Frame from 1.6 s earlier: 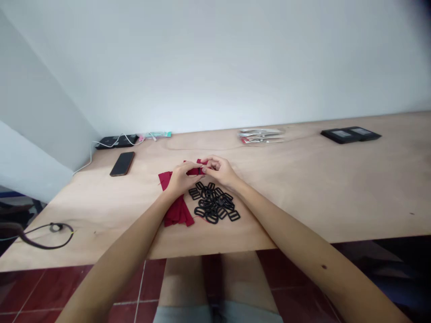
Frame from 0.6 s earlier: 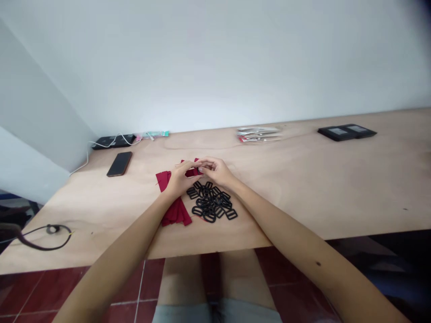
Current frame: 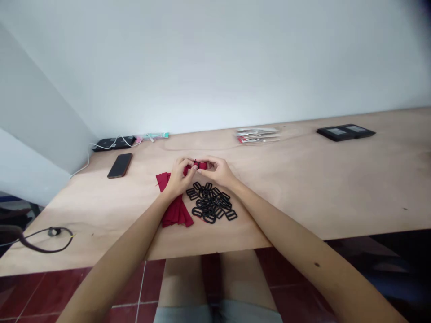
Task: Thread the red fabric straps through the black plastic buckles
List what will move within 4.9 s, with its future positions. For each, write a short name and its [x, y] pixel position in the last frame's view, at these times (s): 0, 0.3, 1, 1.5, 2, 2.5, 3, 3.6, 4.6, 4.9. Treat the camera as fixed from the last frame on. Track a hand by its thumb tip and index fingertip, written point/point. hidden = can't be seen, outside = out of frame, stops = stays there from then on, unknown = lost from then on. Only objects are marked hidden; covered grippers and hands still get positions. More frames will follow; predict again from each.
red fabric strap: hidden hidden hidden [171, 175] [149, 187] [157, 179] [159, 181] [158, 181] [161, 177] [187, 172]
black plastic buckle: hidden hidden hidden hidden [202, 188] [196, 185] [193, 182] [196, 181] [199, 172] [199, 172]
left hand: [196, 167]/[196, 169] [187, 162]/[187, 166] [186, 171]/[185, 171] [176, 170]/[178, 168] [171, 170]/[177, 161] [187, 166]/[186, 169] [186, 166]/[192, 165] [186, 167]/[191, 167] [190, 172]/[195, 170] [191, 172]/[196, 171]
right hand: [196, 170]/[195, 162] [202, 168]/[201, 162] [209, 171]/[211, 169] [205, 171]/[207, 174] [201, 195]/[199, 190] [195, 186]/[195, 183] [195, 188]/[193, 182] [195, 185]/[188, 178] [199, 173]/[197, 169] [201, 170]/[198, 167]

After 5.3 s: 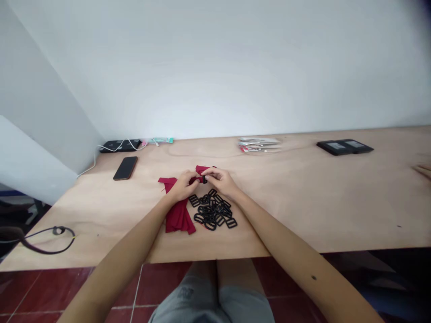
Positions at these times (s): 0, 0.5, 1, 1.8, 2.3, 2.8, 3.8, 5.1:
red fabric strap: [193, 180] [194, 180] [194, 180] [202, 177] [207, 172] [203, 174] [198, 178] [201, 179]
left hand: [198, 180]/[202, 182] [200, 180]/[203, 182] [200, 179]/[202, 180] [203, 182]/[204, 174] [202, 180]/[201, 173] [201, 180]/[202, 170] [199, 183]/[204, 174] [206, 183]/[210, 173]
right hand: [205, 176]/[202, 175] [203, 178]/[201, 177] [203, 175]/[204, 176] [208, 171]/[212, 179] [221, 160]/[216, 162] [209, 169]/[211, 176] [207, 177]/[210, 182] [204, 178]/[203, 171]

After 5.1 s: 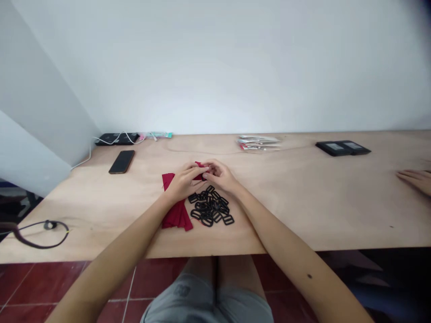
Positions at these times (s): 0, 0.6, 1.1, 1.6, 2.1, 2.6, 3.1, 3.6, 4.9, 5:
left hand: [205, 179]/[209, 169] [194, 176]/[202, 169] [194, 172]/[195, 171] [192, 170]/[194, 170] [195, 169]/[201, 164] [194, 173]/[203, 168] [193, 176]/[201, 172] stops
right hand: [203, 175]/[202, 167] [206, 170]/[208, 175] [203, 175]/[213, 181] [208, 181]/[211, 184] [211, 189]/[208, 187] [211, 189]/[212, 186] [208, 188]/[207, 186] [209, 186]/[207, 187] [205, 191]/[207, 186] [206, 186]/[207, 182]

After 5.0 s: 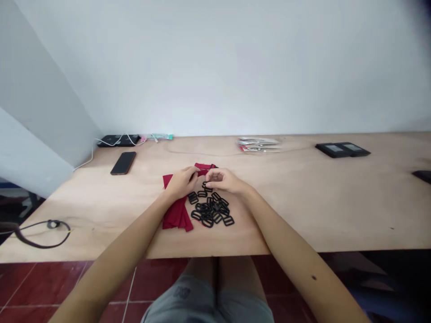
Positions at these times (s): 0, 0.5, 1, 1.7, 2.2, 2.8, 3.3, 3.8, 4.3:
red fabric strap: [202, 172] [202, 173] [203, 173] [206, 180] [202, 175] [206, 173] [206, 174] [200, 179] [198, 177]
black plastic buckle: hidden hidden [211, 173] [201, 179] [202, 179] [200, 176] [190, 178] [194, 181] [193, 177]
black plastic buckle: [206, 185] [208, 179] [213, 176] [203, 179] [203, 179] [202, 176] [196, 177] stops
left hand: [197, 175]/[201, 174] [197, 175]/[201, 174] [197, 176]/[201, 177] [200, 180]/[205, 183] [200, 179]/[203, 180] [204, 182]/[204, 174] [196, 181]/[199, 174] [192, 185]/[201, 177] [197, 182]/[200, 174]
right hand: [206, 186]/[208, 183] [208, 178]/[207, 173] [211, 173]/[208, 167] [207, 180]/[205, 172] [204, 179]/[207, 179] [213, 170]/[217, 172] [217, 167]/[224, 170] [216, 165]/[215, 166] [202, 177]/[202, 174]

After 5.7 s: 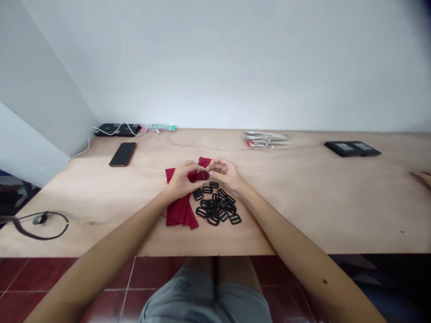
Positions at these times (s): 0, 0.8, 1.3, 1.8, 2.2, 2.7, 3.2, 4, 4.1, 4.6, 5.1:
red fabric strap: [196, 177] [196, 177] [208, 170] [211, 171] [207, 169] [208, 173] [197, 175] stops
left hand: [208, 181]/[207, 172] [207, 179]/[206, 172] [201, 175]/[201, 170] [200, 178]/[205, 165] [207, 184]/[206, 176] [207, 182]/[208, 173] [203, 180]/[204, 169] [205, 182]/[208, 173] [205, 183]/[209, 174] [205, 179]/[206, 170] [205, 179]/[207, 170]
right hand: [208, 173]/[212, 168] [208, 175]/[213, 177] [223, 167]/[224, 167] [224, 160]/[225, 162] [221, 161]/[221, 162] [224, 159]/[222, 165] [208, 171]/[206, 169] [206, 176]/[203, 165] [205, 177]/[202, 167] [206, 176]/[203, 166] [211, 171]/[208, 161]

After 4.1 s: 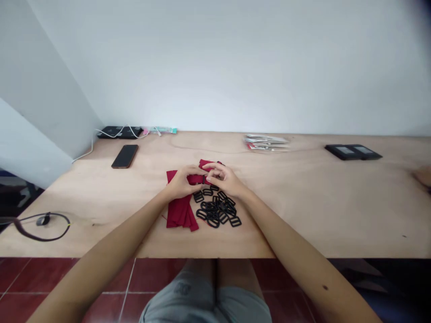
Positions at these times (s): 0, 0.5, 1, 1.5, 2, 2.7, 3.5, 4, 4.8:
red fabric strap: [197, 179] [197, 177] [198, 177] [199, 180] [199, 181] [208, 168] [208, 167] [203, 173] [208, 170]
black plastic buckle: [203, 179] [203, 176] [204, 176] [206, 180] [209, 180] [218, 171] [215, 174] stops
left hand: [206, 185]/[210, 176] [205, 181]/[207, 172] [206, 181]/[208, 172] [209, 185]/[211, 176] [210, 186]/[212, 176] [201, 177]/[202, 171] [187, 176]/[192, 171] stops
right hand: [206, 179]/[203, 169] [206, 178]/[203, 168] [211, 174]/[208, 164] [207, 180]/[205, 167] [209, 180]/[204, 173] [218, 163]/[219, 169] [213, 173]/[211, 172] [215, 172]/[210, 173] [215, 172]/[213, 175]

